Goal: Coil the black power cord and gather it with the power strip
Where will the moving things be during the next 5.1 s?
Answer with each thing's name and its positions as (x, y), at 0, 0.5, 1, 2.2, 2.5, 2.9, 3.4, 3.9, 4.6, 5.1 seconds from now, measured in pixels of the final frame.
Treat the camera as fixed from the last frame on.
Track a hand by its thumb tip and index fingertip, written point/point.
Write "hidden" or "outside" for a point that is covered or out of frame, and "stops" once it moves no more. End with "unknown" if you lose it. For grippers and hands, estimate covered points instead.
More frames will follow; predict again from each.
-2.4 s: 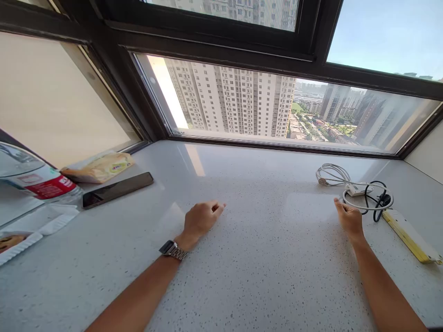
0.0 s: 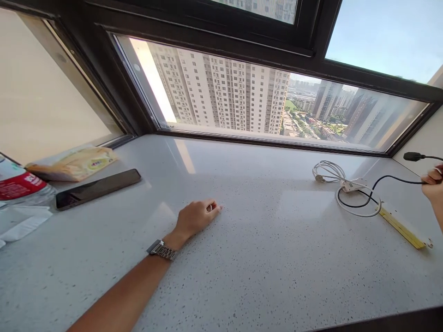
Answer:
black power cord: (391, 178) hidden hidden (368, 191) (354, 187) (325, 173) (261, 173) (227, 185) (270, 283) (264, 209)
yellowed power strip: (403, 227) (403, 227) (403, 227) (403, 227) (403, 227) (403, 227) (403, 227) (403, 227) (403, 227) (409, 217)
left hand: (222, 206)/(213, 215) (222, 206)/(213, 214) (222, 207)/(213, 215) (222, 207)/(213, 216) (229, 210)/(224, 218) (291, 185)/(291, 184) (179, 137)/(181, 160) unknown

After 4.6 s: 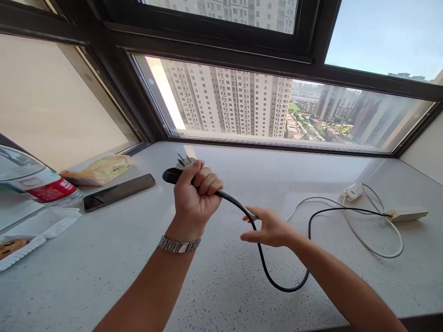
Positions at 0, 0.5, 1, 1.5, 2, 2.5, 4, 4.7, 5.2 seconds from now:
black power cord: (273, 281) (268, 211) (283, 190) (311, 150) (284, 174) (283, 181) (296, 193) (287, 187) (279, 217)
yellowed power strip: (407, 214) (411, 219) (413, 222) (407, 216) (386, 216) (386, 216) (386, 216) (386, 216) (370, 218)
white power strip with grey cord: (353, 193) (352, 193) (353, 192) (362, 194) (346, 197) (347, 200) (338, 202) (335, 198) (321, 199)
left hand: (194, 161)/(190, 165) (181, 170)/(182, 174) (279, 200)/(278, 188) (303, 145)/(284, 155) (236, 151)/(248, 165) (254, 154)/(248, 170) (293, 185)/(294, 176) (288, 175)/(284, 166) (248, 150)/(259, 162)
right hand: (241, 242)/(246, 211) (279, 223)/(284, 225) (292, 192)/(291, 201) (320, 160)/(304, 166) (297, 186)/(284, 163) (328, 152)/(308, 163) (313, 157)/(291, 174) (294, 173)/(293, 183) (285, 180)/(281, 193)

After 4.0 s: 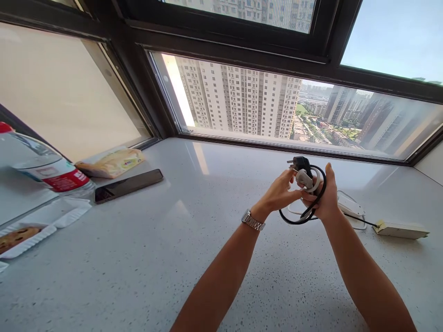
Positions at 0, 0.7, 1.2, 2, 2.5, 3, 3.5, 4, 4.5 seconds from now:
black power cord: (305, 198) (296, 191) (288, 224) (281, 211) (282, 214) (285, 219) (289, 219) (297, 223) (309, 229)
yellowed power strip: (402, 230) (402, 230) (386, 231) (391, 232) (391, 232) (391, 232) (391, 232) (395, 233) (337, 205)
white power strip with grey cord: (351, 211) (347, 206) (334, 207) (328, 209) (326, 210) (324, 208) (324, 206) (323, 205) (313, 203)
left hand: (303, 190)/(304, 180) (298, 179)/(295, 169) (260, 151)/(270, 164) (257, 149)/(244, 165) (231, 162)/(227, 170) (220, 182)/(209, 187) (170, 179)/(158, 178) (244, 241)/(244, 207) (285, 267)/(285, 215)
right hand: (326, 161)/(301, 178) (303, 177)/(302, 187) (296, 184)/(290, 198) (292, 213)/(286, 214) (289, 244)/(304, 249) (293, 254)/(307, 249) (294, 257)/(308, 253) (390, 223)/(404, 221) (336, 205)/(338, 202)

